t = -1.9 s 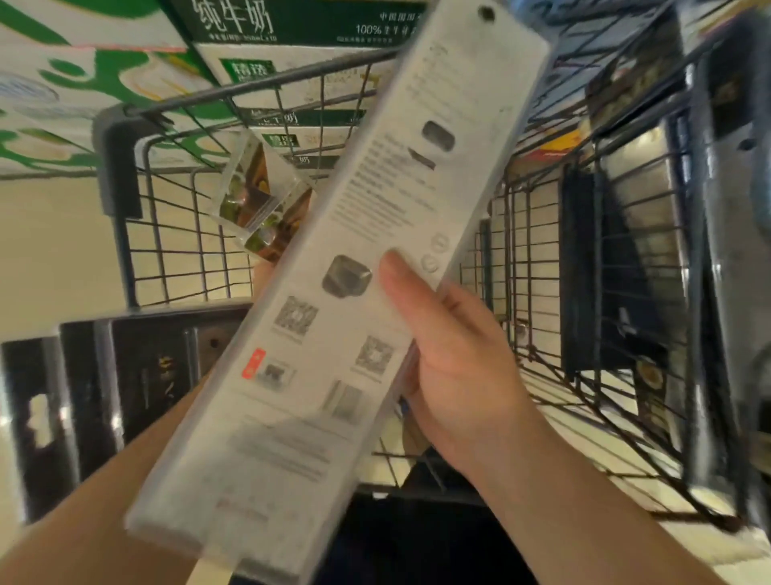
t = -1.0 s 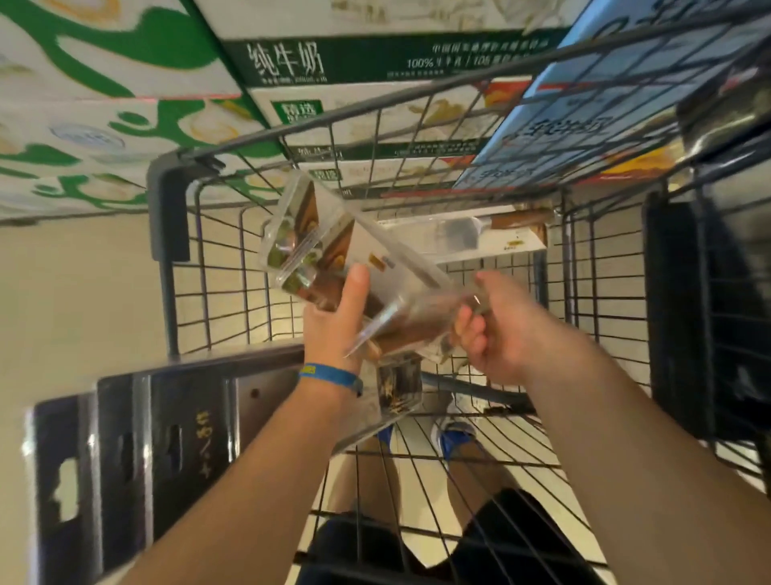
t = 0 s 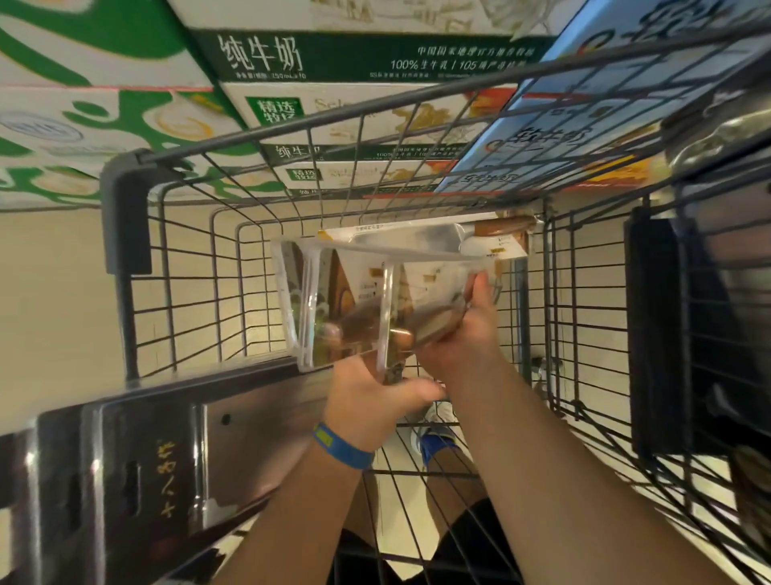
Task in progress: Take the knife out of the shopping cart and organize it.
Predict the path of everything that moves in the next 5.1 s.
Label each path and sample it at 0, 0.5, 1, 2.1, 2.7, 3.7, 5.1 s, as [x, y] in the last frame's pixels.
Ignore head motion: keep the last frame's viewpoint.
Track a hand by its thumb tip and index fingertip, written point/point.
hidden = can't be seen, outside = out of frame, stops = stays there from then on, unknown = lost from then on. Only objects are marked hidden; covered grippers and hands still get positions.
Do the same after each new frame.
wood-handled knife in white and yellow pack: [434, 299] [355, 287] [352, 301] [354, 323] [337, 307] [332, 313] hidden
bunch of packaged wood-handled knives: [349, 296] [233, 282] [258, 277] [243, 287] [219, 286] [223, 282] hidden
wood-handled knife in white and yellow pack: [434, 236] [434, 236] [459, 271] [637, 184] [537, 246] [352, 254] [378, 228]
left hand: [458, 367]/[433, 362] [342, 281]/[311, 320] [370, 307]/[356, 300] [348, 305]/[312, 310] [343, 293]/[310, 299] [361, 298]/[322, 286] [318, 217]/[342, 254]
right hand: [474, 266]/[422, 270] [439, 231]/[447, 257] [431, 304]/[433, 247] [531, 205]/[568, 196] [485, 275]/[505, 292] [419, 312]/[395, 325] [409, 208]/[406, 232]

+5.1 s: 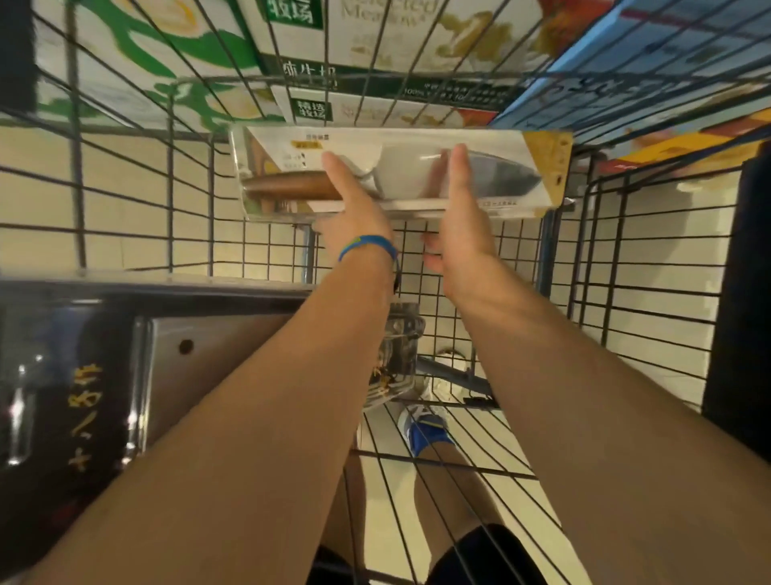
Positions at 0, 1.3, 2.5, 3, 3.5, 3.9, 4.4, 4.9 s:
wood-handled knife in white and yellow pack: [404, 175] [554, 242] stops
left hand: [329, 151]/[351, 207] [418, 217]/[436, 254] unknown
right hand: [448, 153]/[433, 188] [473, 263]/[465, 281] unknown

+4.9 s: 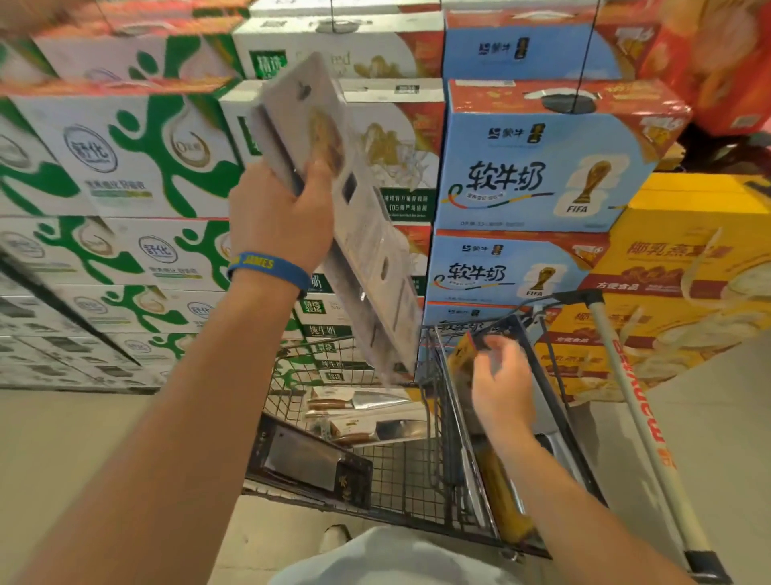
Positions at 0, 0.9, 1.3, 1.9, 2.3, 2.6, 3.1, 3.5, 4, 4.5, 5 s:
black cleaver packs with pale backs: [349, 223] [390, 410] [394, 421] [388, 438] [373, 458] [365, 455] [355, 456] [381, 469] [377, 445] [378, 459] [372, 462]
black cleaver pack with gold lettering: hidden [474, 416] [494, 353] [509, 267] [402, 332] [377, 426] [379, 455] [392, 468] [395, 453] [397, 469] [393, 470]
yellow cleaver pack: [484, 446] [484, 446] [484, 446] [484, 446] [484, 446] [484, 446] [484, 446] [484, 446] [484, 446] [484, 446] [486, 420]
left hand: [314, 147]/[310, 199] [386, 390]/[369, 416] [376, 431]/[377, 432] [366, 453]/[364, 452] [367, 459]/[361, 467] [374, 475]/[369, 434] [371, 484]/[360, 420] [390, 486]/[387, 438] [371, 461]/[369, 437] [385, 480]/[374, 441] [376, 483]/[368, 445]
right hand: [484, 349]/[483, 339] [462, 405]/[467, 412] [478, 366]/[483, 396] [485, 291]/[481, 300] [388, 362]/[397, 367] [368, 444]/[380, 416] [374, 494]/[382, 480] [381, 501]/[387, 504] [367, 489]/[373, 499] [473, 395]/[495, 381] [496, 405]/[507, 397]

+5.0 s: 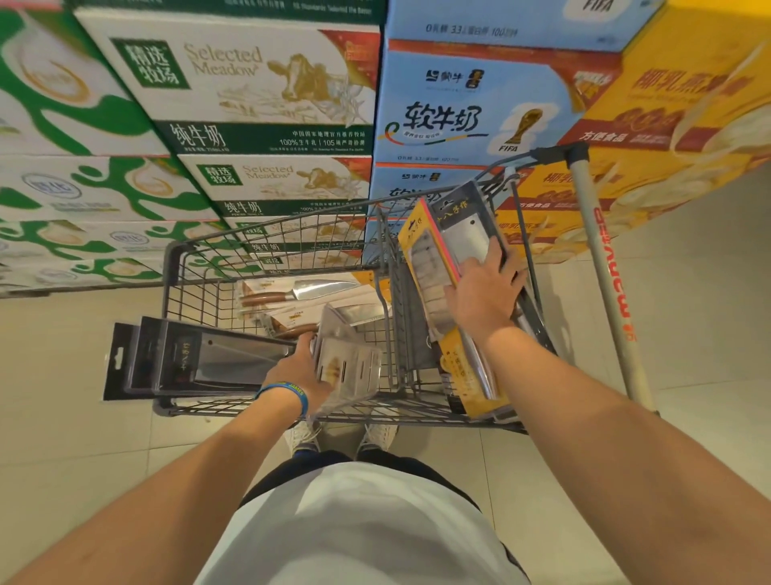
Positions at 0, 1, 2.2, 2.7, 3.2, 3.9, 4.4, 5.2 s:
black cleaver packs with pale backs: [323, 356] [319, 347] [328, 350] [315, 360] [327, 359] [349, 355] [329, 358] [276, 359]
black cleaver pack with gold lettering: [347, 362] [345, 354] [350, 362] [344, 362] [350, 368] [368, 369] [355, 357] [309, 360]
yellow cleaver pack: [452, 308] [431, 322] [438, 325] [429, 321] [436, 319] [434, 323] [442, 253] hidden
left hand: [330, 378]/[316, 340] [318, 348]/[309, 349] [332, 352]/[342, 317] [317, 345]/[323, 338] [327, 348]/[335, 321] [347, 346]/[360, 338] [323, 322]/[335, 316] [284, 336]/[293, 322]
right hand: [458, 286]/[471, 276] [441, 286]/[461, 273] [440, 284]/[467, 268] [426, 285]/[453, 263] [445, 297]/[471, 277] [416, 285]/[442, 265] [448, 244]/[470, 219] [376, 120]/[421, 87]

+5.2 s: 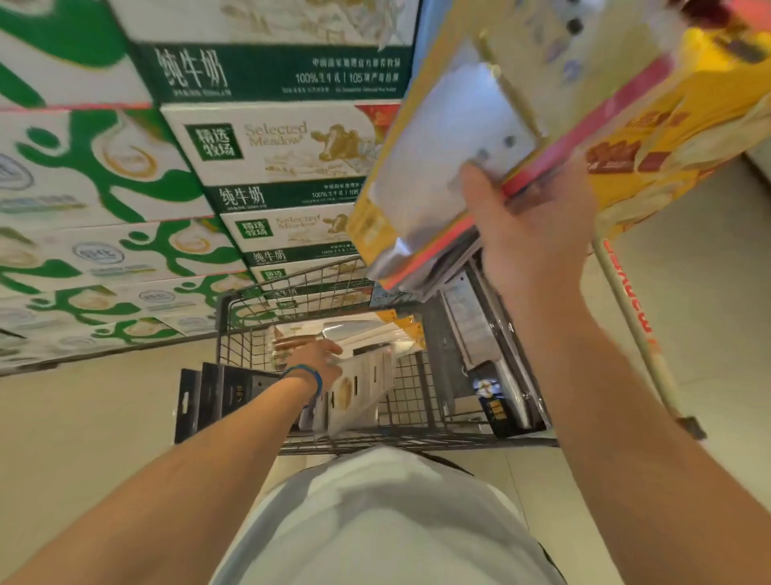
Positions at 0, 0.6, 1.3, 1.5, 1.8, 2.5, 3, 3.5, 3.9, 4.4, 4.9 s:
black cleaver packs with pale backs: [328, 388] [318, 408] [367, 385] [368, 383] [372, 392] hidden hidden hidden hidden hidden hidden
black cleaver pack with gold lettering: [358, 386] [339, 409] [379, 382] [376, 392] [383, 395] hidden hidden hidden hidden hidden hidden
yellow cleaver pack: [494, 139] [358, 355] [392, 395] [388, 394] [400, 393] [415, 386] [413, 381] [410, 386] [395, 392] [388, 399] [381, 404]
bunch of black steel-handled cleaver packs: [484, 344] [484, 344] [484, 344] [484, 344] [484, 344] [484, 344] [481, 333] [477, 341] [470, 345] [501, 253] [471, 145]
left hand: [334, 365]/[339, 352] [335, 376]/[338, 366] [367, 382]/[365, 336] [375, 375]/[368, 333] [376, 383]/[390, 344] [394, 370]/[398, 345] [392, 372]/[394, 346] [380, 379]/[385, 350] [369, 383]/[377, 350] [347, 389]/[357, 357] [344, 390]/[352, 357]
right hand: [468, 168]/[505, 144] [353, 393]/[362, 357] [377, 431]/[393, 391] [379, 441]/[391, 396] [385, 431]/[395, 395] [397, 415]/[400, 417] [486, 319]/[490, 311] [470, 319]/[486, 298] [459, 324]/[480, 331] [490, 264]/[498, 274] [433, 190]/[439, 210]

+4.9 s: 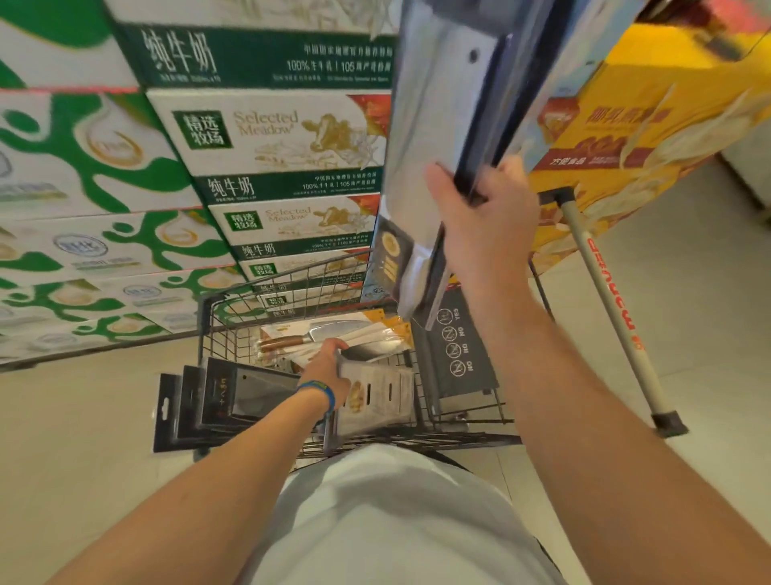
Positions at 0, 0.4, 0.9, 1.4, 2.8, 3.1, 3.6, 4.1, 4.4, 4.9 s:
black cleaver packs with pale backs: hidden hidden hidden hidden hidden hidden [370, 404] [403, 399] [420, 392] [430, 399]
yellow cleaver pack: [373, 396] [372, 395] [359, 404] [362, 392] hidden hidden [384, 401] [426, 395] [443, 390] [477, 400]
bunch of black steel-handled cleaver packs: [464, 133] [378, 131] [356, 312] [388, 318] [384, 387] [385, 388] [396, 397] [459, 418] [475, 408] [504, 409]
cart's folding child seat with dark flap: [458, 344] [458, 344] [458, 344] [458, 344] [455, 339] [471, 337] [476, 322] stops
left hand: [337, 382]/[344, 349] [338, 383]/[344, 350] [346, 380]/[349, 350] [338, 378]/[341, 346] [363, 380]/[336, 350] [365, 381]/[335, 351] [406, 369]/[371, 344] [439, 387]/[396, 369] [455, 407]/[424, 365] [480, 408]/[440, 387]
right hand: [427, 174]/[433, 196] [351, 186]/[368, 199] [368, 359]/[378, 356] [385, 371]/[390, 370] [487, 355]/[479, 360] [449, 375]/[454, 377] [382, 329]/[380, 347] [452, 379]/[445, 381] [466, 363]/[463, 369] [459, 356]/[461, 355]

